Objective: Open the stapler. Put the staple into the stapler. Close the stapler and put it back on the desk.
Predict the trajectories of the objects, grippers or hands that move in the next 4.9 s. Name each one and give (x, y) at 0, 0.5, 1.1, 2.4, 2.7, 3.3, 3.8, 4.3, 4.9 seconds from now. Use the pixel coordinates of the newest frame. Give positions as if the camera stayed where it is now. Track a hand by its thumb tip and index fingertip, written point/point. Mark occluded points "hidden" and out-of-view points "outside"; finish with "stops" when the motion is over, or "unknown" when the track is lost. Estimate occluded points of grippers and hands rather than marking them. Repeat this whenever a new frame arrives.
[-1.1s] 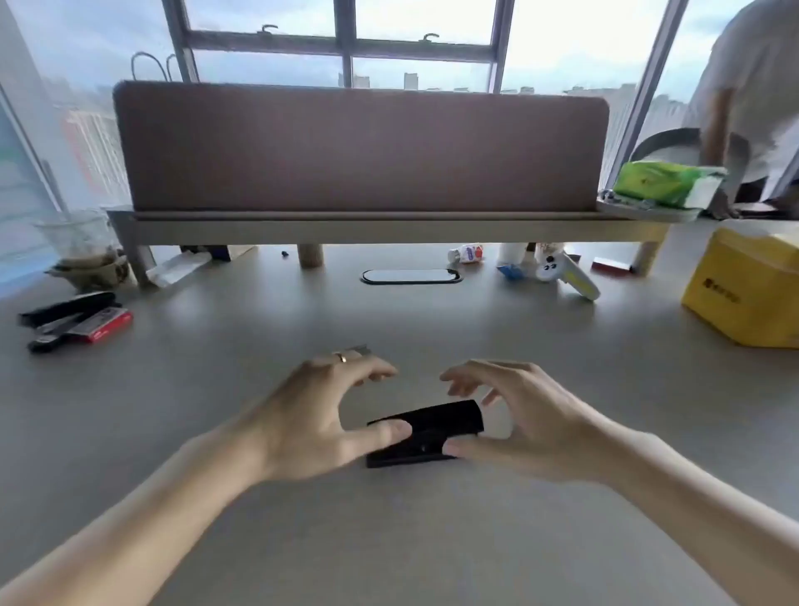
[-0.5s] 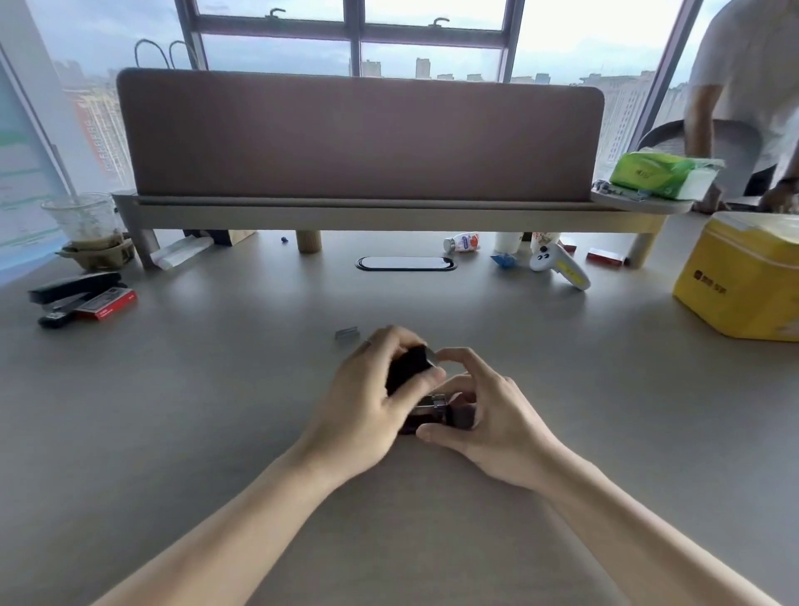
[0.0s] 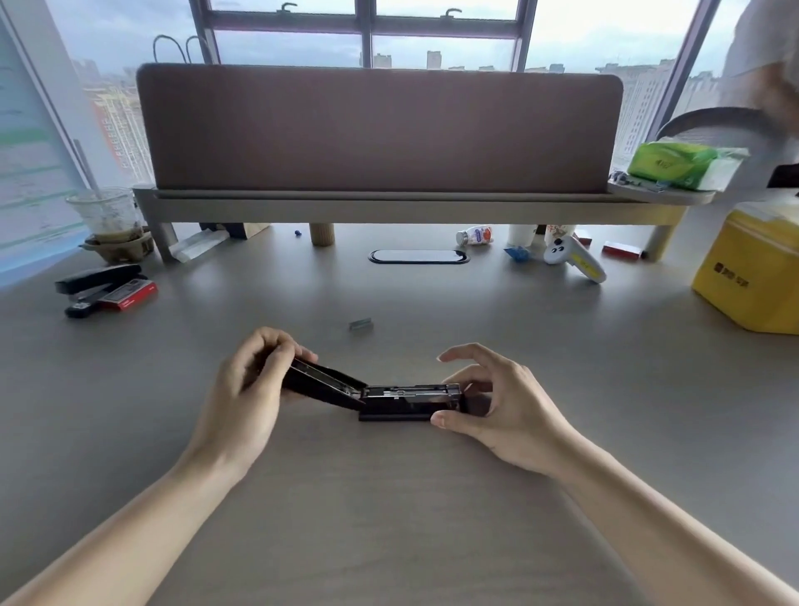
small silver strip of staples: (361, 325) (361, 325) (369, 318) (425, 383) (430, 385) (431, 386) hidden hidden hidden
left hand: (289, 347)/(300, 359) (315, 337)/(324, 341) (364, 321)/(369, 309) (418, 384)/(420, 381) (421, 384)/(423, 382) (422, 391)/(426, 386) (418, 401)/(410, 392) (341, 423)/(344, 393) (391, 371)/(395, 329)
right hand: (433, 420)/(438, 363) (431, 416)/(436, 359) (435, 414)/(438, 360) (444, 410)/(445, 379) (445, 407)/(445, 379) (446, 409)/(446, 381) (446, 410)/(446, 382) (446, 407)/(446, 386) (444, 406)/(444, 389)

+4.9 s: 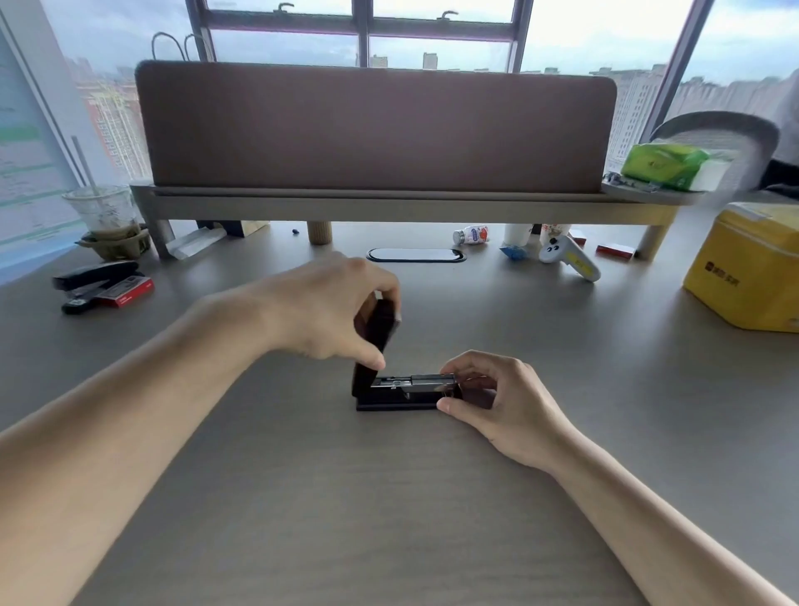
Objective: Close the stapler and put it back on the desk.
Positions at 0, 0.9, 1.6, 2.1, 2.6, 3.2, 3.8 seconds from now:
black stapler: (397, 382) (423, 391) (440, 387) (412, 383) (376, 366) (368, 267) (367, 262)
left hand: (390, 365)/(394, 324) (456, 321)/(418, 371) (457, 328)/(422, 376) (406, 399)/(395, 368) (372, 383)/(352, 357) (363, 279)/(350, 265) (364, 272)/(348, 261)
right hand: (441, 401)/(441, 384) (439, 403)/(452, 338) (441, 404)/(450, 341) (440, 403)/(444, 367) (418, 373)/(429, 343) (409, 360)/(411, 327) (408, 363)/(409, 328)

